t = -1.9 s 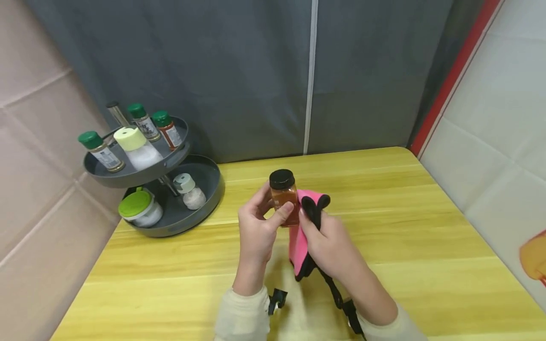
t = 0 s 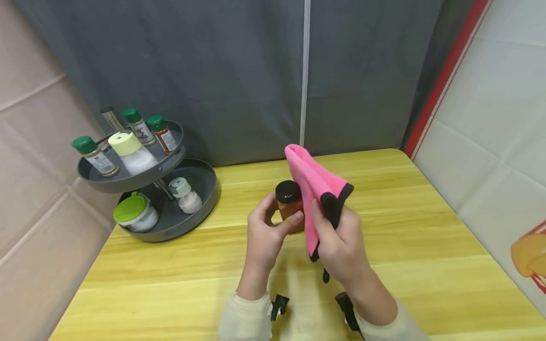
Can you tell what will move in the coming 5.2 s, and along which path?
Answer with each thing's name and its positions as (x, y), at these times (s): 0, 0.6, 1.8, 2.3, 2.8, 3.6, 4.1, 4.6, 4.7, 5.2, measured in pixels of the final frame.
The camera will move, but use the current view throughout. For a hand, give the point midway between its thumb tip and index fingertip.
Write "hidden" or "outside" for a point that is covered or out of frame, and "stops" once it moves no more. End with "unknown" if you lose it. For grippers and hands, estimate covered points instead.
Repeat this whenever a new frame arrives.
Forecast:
orange spice bottle with black cap: (290, 207) (283, 205) (289, 203) (286, 199) (288, 203) (275, 197) (277, 190) (280, 191) (277, 191) (280, 195)
pink cloth with black trim: (315, 191) (301, 233) (310, 190) (310, 210) (308, 189) (313, 221) (312, 224) (320, 218) (317, 223) (326, 220)
left hand: (296, 201) (288, 200) (296, 199) (292, 194) (298, 200) (277, 189) (276, 182) (281, 184) stops
right hand: (305, 206) (299, 224) (302, 203) (303, 218) (299, 210) (324, 205) (322, 207) (323, 214) (324, 209) (334, 211)

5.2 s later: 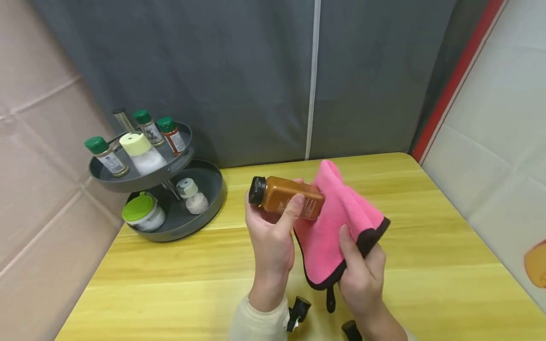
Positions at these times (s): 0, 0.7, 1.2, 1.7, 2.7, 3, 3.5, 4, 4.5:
orange spice bottle with black cap: (288, 197) (277, 195) (275, 194) (275, 196) (279, 195) (274, 195) (281, 197) stops
pink cloth with black trim: (334, 224) (331, 226) (329, 231) (323, 215) (316, 224) (321, 226) (312, 224) (323, 217) (310, 231)
left hand: (287, 189) (274, 185) (271, 183) (274, 186) (280, 189) (275, 190) (284, 192) (282, 193) (288, 194)
right hand: (342, 214) (338, 218) (336, 214) (321, 217) (321, 201) (328, 201) (315, 201) (330, 193) (313, 205)

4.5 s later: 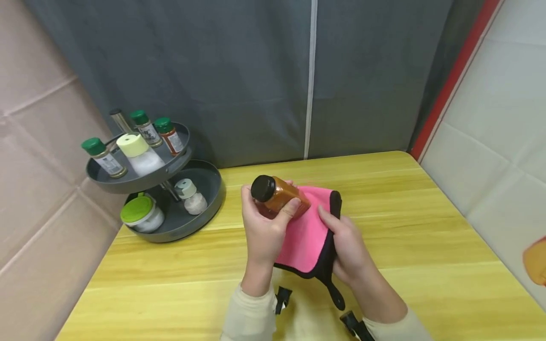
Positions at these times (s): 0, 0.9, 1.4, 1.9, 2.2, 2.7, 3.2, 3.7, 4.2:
orange spice bottle with black cap: (280, 197) (283, 193) (245, 163) (213, 157) (202, 158) (200, 162) (198, 166) (196, 170) (196, 170)
pink cloth with black trim: (308, 230) (310, 223) (316, 224) (319, 224) (318, 225) (319, 225) (318, 222) (318, 221) hidden
left hand: (285, 194) (289, 189) (248, 159) (210, 158) (196, 161) (192, 162) (193, 157) (227, 141) unknown
right hand: (312, 205) (315, 199) (326, 201) (329, 201) (329, 203) (328, 203) stops

